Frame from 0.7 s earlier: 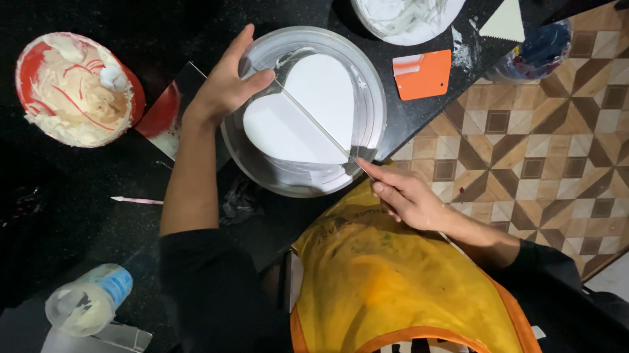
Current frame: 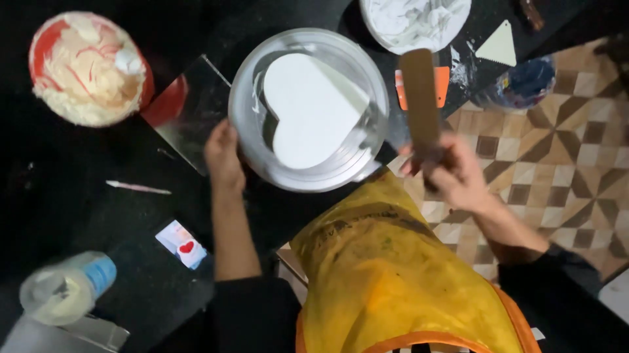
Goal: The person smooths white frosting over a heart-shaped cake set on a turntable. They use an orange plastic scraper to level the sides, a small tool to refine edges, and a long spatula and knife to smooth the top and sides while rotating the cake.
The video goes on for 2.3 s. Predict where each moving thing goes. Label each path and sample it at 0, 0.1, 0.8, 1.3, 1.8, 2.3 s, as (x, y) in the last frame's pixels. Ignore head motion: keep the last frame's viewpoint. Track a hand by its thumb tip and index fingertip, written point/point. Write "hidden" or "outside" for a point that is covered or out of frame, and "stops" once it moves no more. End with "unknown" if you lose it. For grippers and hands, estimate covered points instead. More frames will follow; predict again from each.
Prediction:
round silver cake turntable: (309, 110) (314, 104) (305, 96) (306, 99) (304, 100) (302, 103)
white heart-shaped cake: (311, 110) (316, 104) (282, 78) stops
long metal spatula with dark handle: (423, 118) (437, 90) (296, 86) (296, 94) (304, 91) (318, 103)
left hand: (233, 129)/(232, 118) (250, 147)/(250, 141) (280, 163)/(280, 156) (281, 164)/(281, 155) (278, 164)/(278, 156) (276, 166)/(276, 158)
right hand: (429, 162)/(427, 148) (445, 133)/(430, 126) (306, 154)/(303, 132) (307, 155)/(300, 127) (306, 152)/(297, 123) (318, 160)/(305, 130)

